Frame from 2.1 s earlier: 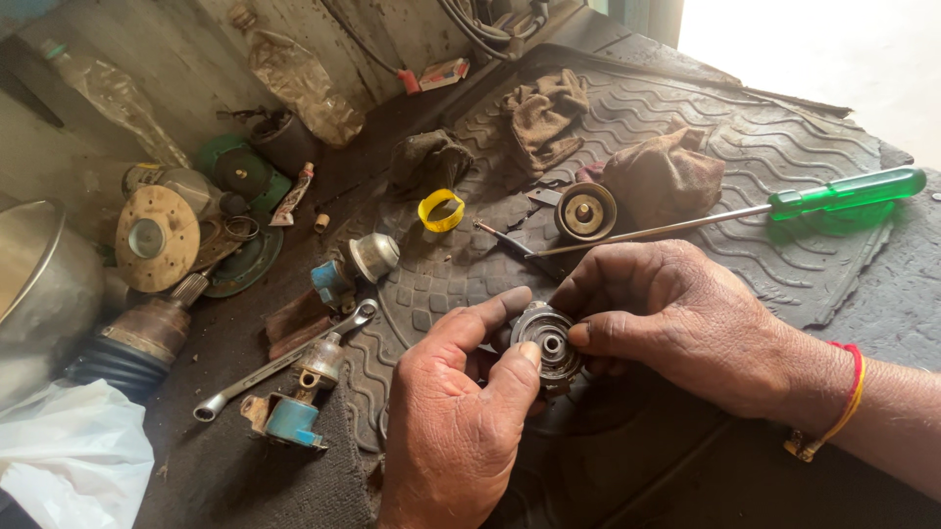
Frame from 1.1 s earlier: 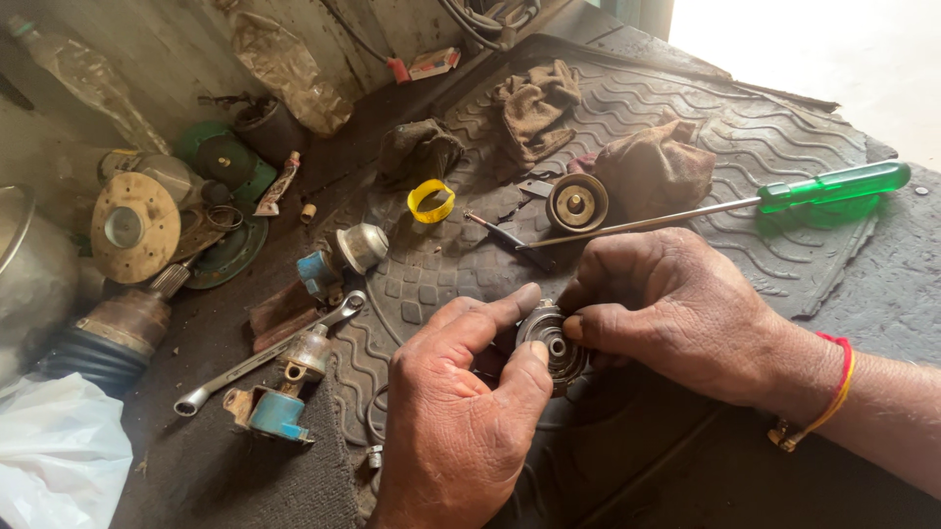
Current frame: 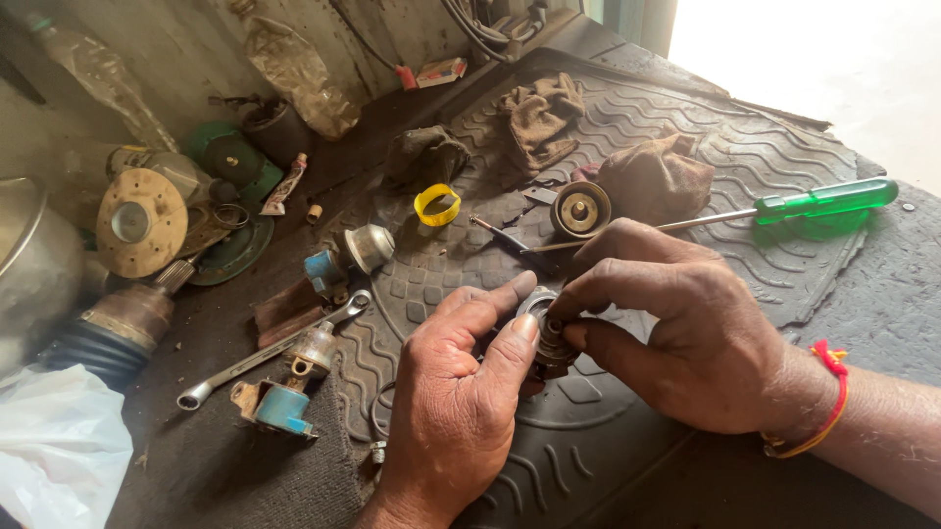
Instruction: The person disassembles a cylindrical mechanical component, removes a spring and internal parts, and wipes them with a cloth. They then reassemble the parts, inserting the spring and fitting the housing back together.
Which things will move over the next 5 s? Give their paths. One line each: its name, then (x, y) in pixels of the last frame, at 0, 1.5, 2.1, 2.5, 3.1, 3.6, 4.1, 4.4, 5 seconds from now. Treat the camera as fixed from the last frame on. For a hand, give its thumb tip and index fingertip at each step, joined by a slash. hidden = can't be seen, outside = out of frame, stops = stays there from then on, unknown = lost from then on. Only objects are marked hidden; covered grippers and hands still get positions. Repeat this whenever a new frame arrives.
black cylindrical component with grooved metal face: (545, 332) (536, 367) (525, 356) (525, 345) (524, 347) (542, 348) (532, 347) (535, 355) (519, 365)
brown wiping cloth: (657, 179) (657, 179) (657, 179) (657, 179) (657, 179) (683, 170) (696, 149) (624, 311) (619, 282)
left hand: (526, 324)/(532, 286) (574, 413)/(529, 309) (562, 401)/(513, 302) (569, 387)/(520, 298) (566, 386)/(516, 299) (572, 391)/(533, 297) (568, 398)/(528, 294) (568, 409)/(534, 293) (573, 412)/(540, 294)
right hand: (578, 336)/(564, 314) (588, 294)/(593, 316) (645, 248)/(626, 251) (614, 310)/(589, 295) (634, 269)/(608, 267) (663, 164)/(698, 171) (757, 69)/(771, 67) (581, 326)/(577, 306) (566, 373)/(544, 356)

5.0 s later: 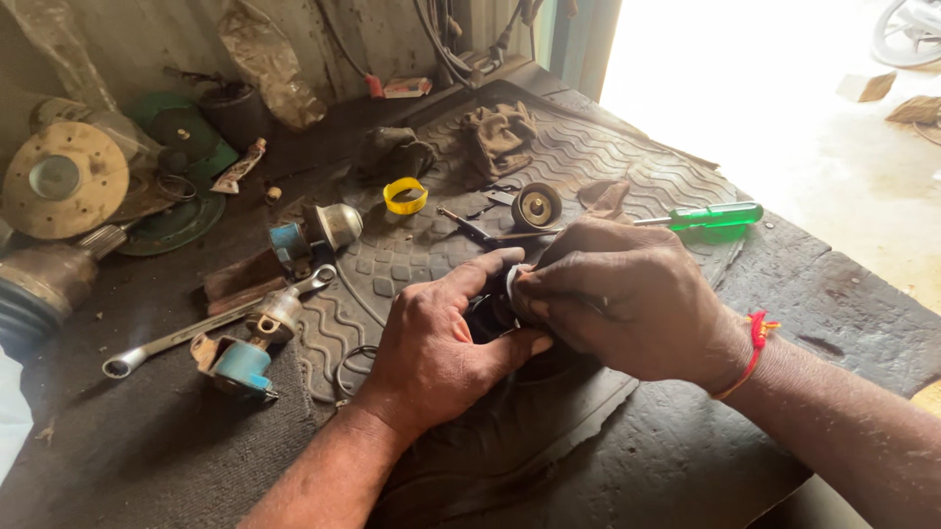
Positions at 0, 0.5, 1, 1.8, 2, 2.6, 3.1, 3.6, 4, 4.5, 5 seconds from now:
black cylindrical component with grooved metal face: (500, 306) (507, 303) (517, 296) (470, 250) (395, 201) (346, 203) (432, 240) (508, 280) (506, 278) (503, 280) (497, 273)
brown wiping cloth: (600, 213) (611, 213) (625, 293) (612, 313) (623, 312) (595, 304) stops
thin black O-ring: (357, 370) (357, 370) (357, 370) (357, 370) (357, 370) (380, 354) (528, 272) (536, 258) (514, 267) stops
left hand: (542, 340)/(520, 250) (547, 341)/(523, 253) (542, 335)/(517, 254) (499, 281)/(465, 217) (425, 234)/(386, 171) (384, 222)/(338, 166) (456, 266)/(429, 211) (536, 320)/(503, 249) (537, 318)/(501, 247) (534, 300)/(498, 245) (504, 293)/(492, 234)
right hand: (543, 303)/(529, 286) (547, 278)/(549, 273) (609, 222)/(591, 216) (599, 244)/(594, 225) (606, 245)/(600, 226) (381, 355)/(383, 332) (549, 259)/(540, 253) (543, 240)/(554, 249) (527, 250)/(537, 263) (526, 255)/(535, 256) (525, 262)/(506, 251)

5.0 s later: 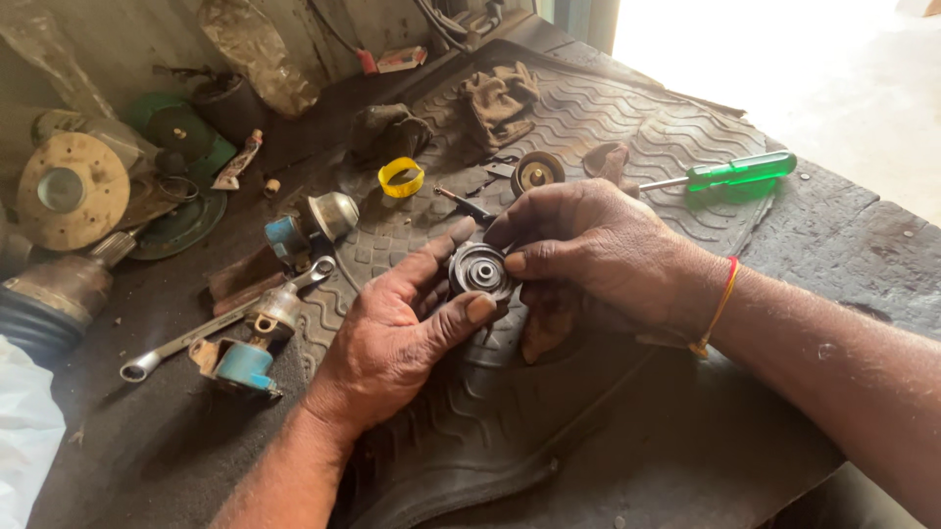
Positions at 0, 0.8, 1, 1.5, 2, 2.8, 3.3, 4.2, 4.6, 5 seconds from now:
black cylindrical component with grooved metal face: (479, 275) (479, 274) (482, 271) (483, 275) (480, 280) (483, 293) (479, 269) (472, 272) (472, 280) (466, 293)
brown wiping cloth: (554, 314) (554, 314) (554, 314) (554, 314) (554, 314) (554, 314) (554, 314) (581, 237) (547, 289) (505, 286)
thin black O-ring: (479, 270) (482, 272) (484, 269) (482, 273) (478, 278) (477, 292) (476, 265) (473, 273) (465, 284) (468, 283)
left hand: (479, 302)/(476, 230) (493, 296)/(479, 235) (476, 291)/(477, 235) (456, 284)/(485, 242) (450, 275)/(480, 242) (456, 263)/(480, 258) (488, 306)/(471, 230) (504, 309)/(462, 229) (505, 315)/(465, 232) (503, 308)/(475, 233)
right hand: (509, 260)/(492, 248) (508, 262)/(510, 242) (511, 260)/(507, 236) (518, 267)/(498, 249) (513, 271)/(502, 252) (512, 261)/(509, 256) (519, 222)/(508, 230) (584, 236)/(602, 236) (593, 238)/(577, 220) (476, 267)/(463, 250)

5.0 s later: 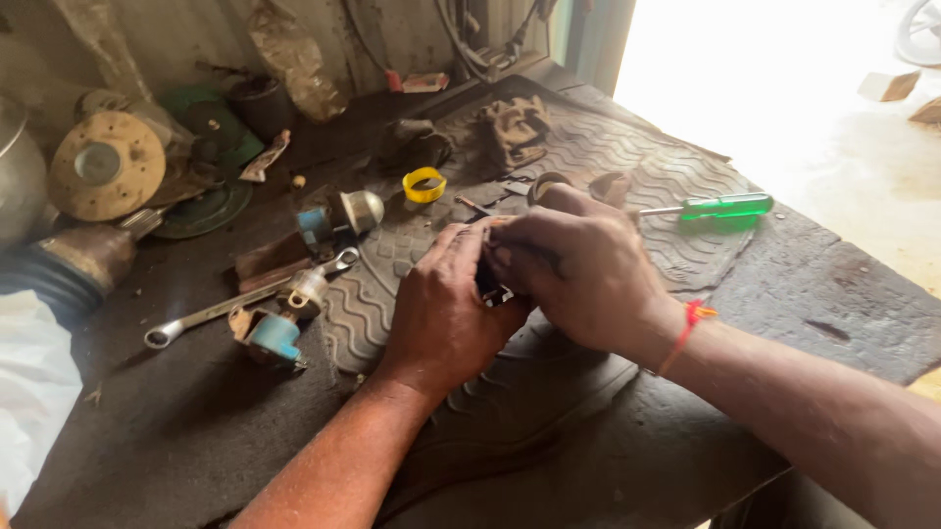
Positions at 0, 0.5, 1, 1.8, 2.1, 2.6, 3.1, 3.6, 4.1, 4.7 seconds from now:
black cylindrical component with grooved metal face: (496, 275) (504, 261) (496, 263) (485, 258) (482, 258) (500, 253) (485, 259) (488, 249) (496, 254) (465, 226)
brown wiping cloth: (566, 242) (608, 231) (574, 288) (579, 296) (571, 298) (586, 287) (567, 295) (577, 290) (571, 300) (630, 276)
thin black O-ring: (513, 255) (515, 253) hidden hidden hidden (513, 249) (511, 248) (508, 247) (506, 246) (470, 216)
left hand: (526, 290)/(509, 222) (513, 292)/(505, 217) (531, 302)/(506, 218) (529, 293)/(501, 226) (526, 288)/(502, 223) (530, 293)/(502, 221) (528, 291)/(501, 218) (523, 289)/(499, 217) (531, 288)/(498, 221) (502, 252)/(455, 199)
right hand: (510, 250)/(501, 233) (532, 320)/(504, 300) (528, 239)/(498, 228) (516, 243)/(513, 225) (532, 270)/(504, 242) (545, 265)/(509, 228) (505, 259)/(497, 236) (541, 251)/(493, 233) (551, 266)/(518, 241) (638, 214)/(596, 233)

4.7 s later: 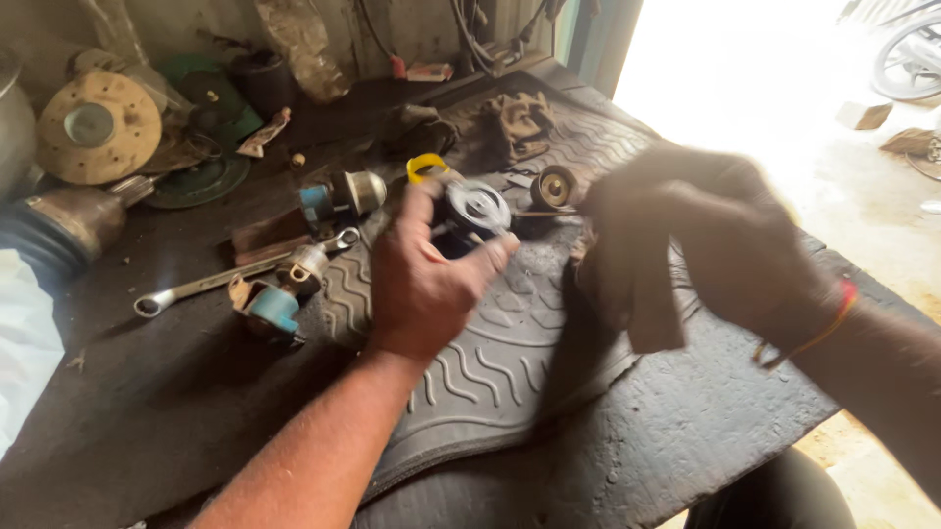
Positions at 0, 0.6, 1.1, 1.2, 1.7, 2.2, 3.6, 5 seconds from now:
black cylindrical component with grooved metal face: (472, 216) (398, 189) (389, 194) (391, 192) (414, 200) (414, 202) (401, 192) (499, 242)
brown wiping cloth: (632, 272) (521, 263) (550, 261) (579, 267) (641, 290) (704, 259) (466, 250) (618, 251)
thin black O-ring: (478, 206) (399, 178) (390, 184) (392, 183) (415, 191) (417, 191) (404, 183) (510, 236)
round metal cup housing: (554, 188) (554, 188) (549, 178) (509, 171) stops
left hand: (507, 243)/(465, 188) (446, 196)/(387, 163) (437, 199)/(378, 170) (438, 202)/(382, 172) (458, 212)/(405, 181) (457, 213)/(409, 181) (448, 200)/(392, 170) (525, 278)/(499, 202)
right hand: (645, 212)/(604, 228) (454, 303)/(430, 262) (553, 346)/(500, 332) (624, 352)/(563, 346) (633, 344)/(596, 331) (706, 285)/(661, 265) (471, 259)/(443, 238) (635, 257)/(611, 269)

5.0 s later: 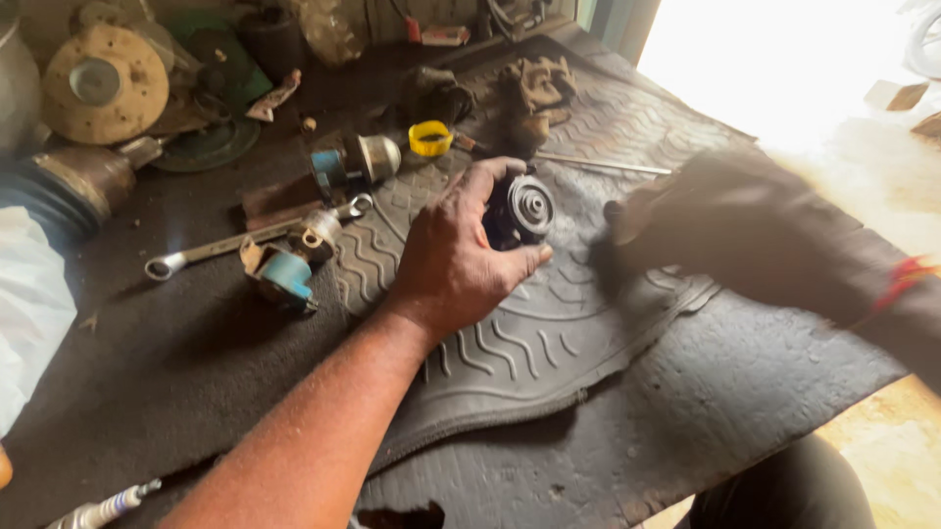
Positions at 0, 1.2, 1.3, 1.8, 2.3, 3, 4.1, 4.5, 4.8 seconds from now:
black cylindrical component with grooved metal face: (519, 212) (517, 196) (516, 197) (516, 201) (518, 198) (516, 198) (499, 206) (502, 207) (489, 202)
brown wiping cloth: (647, 223) (724, 208) stops
thin black O-ring: (531, 206) (528, 189) (526, 191) (525, 194) (528, 191) (524, 192) (506, 198) (509, 198) (495, 195)
round metal cup housing: (531, 131) (531, 131) (531, 131) (531, 131) (531, 131) (531, 131) (531, 131) (544, 126) (573, 128)
left hand: (545, 250)/(521, 169) (538, 231)/(513, 157) (540, 230)/(513, 157) (539, 228)/(510, 156) (540, 231)/(511, 158) (544, 237)/(507, 156) (531, 233)/(487, 166) (532, 237)/(488, 168) (521, 229)/(477, 158)
right hand: (664, 231)/(638, 243) (562, 223)/(547, 198) (563, 222)/(550, 198) (556, 219)/(547, 200) (560, 220)/(553, 199) (560, 217)/(554, 202) (572, 103)/(577, 79) (523, 162)/(548, 132) (574, 181)/(556, 133)

